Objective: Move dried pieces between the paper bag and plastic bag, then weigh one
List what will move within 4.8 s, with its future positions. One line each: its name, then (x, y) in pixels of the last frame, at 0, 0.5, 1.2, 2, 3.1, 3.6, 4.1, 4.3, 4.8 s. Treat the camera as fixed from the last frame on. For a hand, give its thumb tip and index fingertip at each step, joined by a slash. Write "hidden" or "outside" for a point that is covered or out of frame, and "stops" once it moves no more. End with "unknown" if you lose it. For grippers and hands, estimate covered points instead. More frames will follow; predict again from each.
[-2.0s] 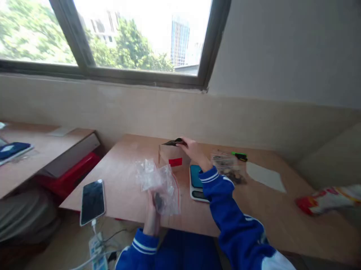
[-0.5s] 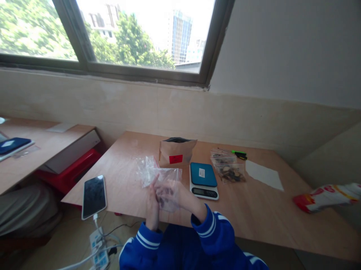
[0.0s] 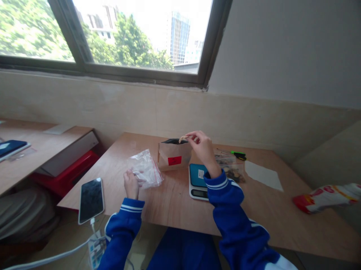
clear zip bag: (232, 170) (232, 170) (240, 179) (179, 209) (194, 195) (186, 204) (177, 204) (178, 203) (173, 202)
left hand: (131, 171)/(133, 169) (154, 180)/(153, 172) (185, 192)/(188, 190) (178, 199)/(180, 203) (176, 202)/(173, 217) (171, 196)/(176, 191) (166, 196)/(173, 189) (165, 194)/(173, 189) (162, 189)/(170, 187)
right hand: (187, 139)/(185, 139) (208, 153)/(206, 148) (235, 173)/(234, 176) (178, 196)/(173, 197) (206, 184)/(207, 189) (197, 188)/(200, 186) (171, 199)/(170, 186) (171, 195)/(170, 189) (170, 197)/(170, 191)

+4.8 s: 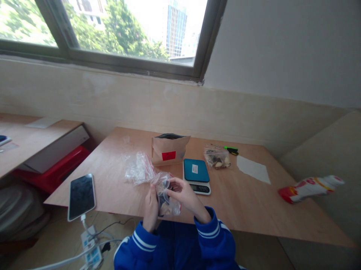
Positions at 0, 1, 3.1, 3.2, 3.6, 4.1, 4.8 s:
clear zip bag: (166, 196) (158, 193) hidden hidden (157, 190) (158, 191) (155, 184)
brown dried slices: hidden hidden (167, 188) (172, 176) (178, 133) hidden hidden
left hand: (155, 183)/(163, 181) (142, 184)/(157, 185) unknown
right hand: (163, 191)/(164, 185) (179, 129)/(181, 125) (170, 186)/(165, 185) (176, 175)/(171, 173) (179, 133)/(175, 132) (176, 134)/(174, 129) (160, 189)/(155, 192)

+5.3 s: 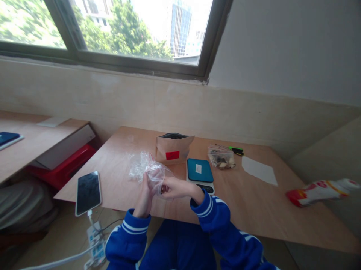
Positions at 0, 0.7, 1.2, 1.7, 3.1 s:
clear zip bag: (158, 180) (142, 165) (144, 169) hidden hidden
clear zip bag: (222, 158) (222, 158) (222, 158) (219, 157) (173, 198)
dark dried piece: (164, 189) (180, 129) hidden hidden hidden
left hand: (146, 172)/(155, 167) (131, 156)/(121, 155) (152, 175)/(150, 166) (153, 175)/(150, 167) (173, 191)/(174, 192)
right hand: (163, 196)/(160, 197) (181, 132)/(180, 127) (185, 137)/(177, 135) (221, 156)/(217, 153) (169, 194)/(168, 191)

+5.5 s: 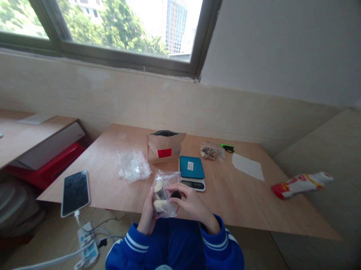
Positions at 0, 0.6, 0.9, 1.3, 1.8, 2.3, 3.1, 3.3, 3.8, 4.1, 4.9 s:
clear zip bag: (165, 194) (159, 190) (157, 189) (157, 189) (162, 191) (159, 188) (153, 185) (154, 185) (154, 185) (151, 185) (156, 186)
dark brown dried chunk: (176, 196) (175, 127) hidden hidden hidden hidden hidden hidden hidden hidden hidden
pale oval dried slice: (159, 186) (152, 185) (149, 185) (149, 184) (158, 187) (159, 188) (161, 185) (163, 182) (168, 128) hidden hidden
left hand: (155, 185)/(167, 187) (149, 184)/(157, 181) (147, 185)/(155, 181) (146, 185)/(154, 181) (152, 187)/(150, 176) (150, 186)/(156, 184) (141, 186)/(146, 178) (143, 185)/(147, 178) (141, 185)/(147, 179) (138, 186)/(144, 179) (145, 187)/(148, 176)
right hand: (168, 200)/(164, 190) (168, 129)/(169, 123) (162, 132)/(158, 132) (174, 134)/(167, 135) (156, 189)/(151, 183) (156, 193)/(157, 190) (158, 192)/(162, 186) (160, 189)/(163, 184) (167, 131)/(165, 127) (167, 139)/(164, 131) (154, 190)/(156, 188)

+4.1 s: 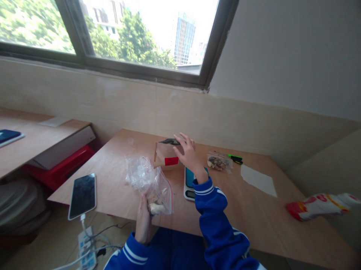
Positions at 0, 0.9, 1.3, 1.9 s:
small tan dried piece: hidden hidden (165, 197) (166, 186)
left hand: (144, 193)/(150, 186) (151, 195)/(154, 184) unknown
right hand: (176, 147)/(173, 139) (160, 199)/(162, 198) (157, 201)/(157, 198) (165, 188)/(169, 184)

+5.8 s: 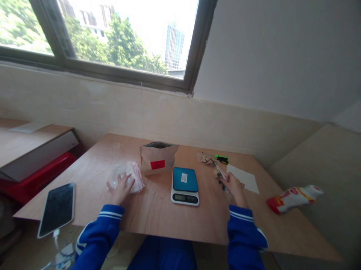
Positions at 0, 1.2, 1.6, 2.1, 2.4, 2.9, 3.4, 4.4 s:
clear zip bag: (223, 178) (147, 210) (147, 211) (146, 212) (148, 212) (167, 202) (159, 208) (155, 211)
left hand: (132, 179)/(133, 174) (148, 202)/(150, 207) (146, 203)/(146, 215) (149, 204)/(143, 216) (149, 206)/(144, 219) (146, 211)/(139, 228) unknown
right hand: (221, 179)/(224, 180) (146, 205)/(143, 205) (145, 210)/(143, 207) (145, 210)/(145, 215) (146, 212)/(148, 216) (181, 188)/(183, 192) (169, 194)/(170, 196) (148, 219)/(148, 195)

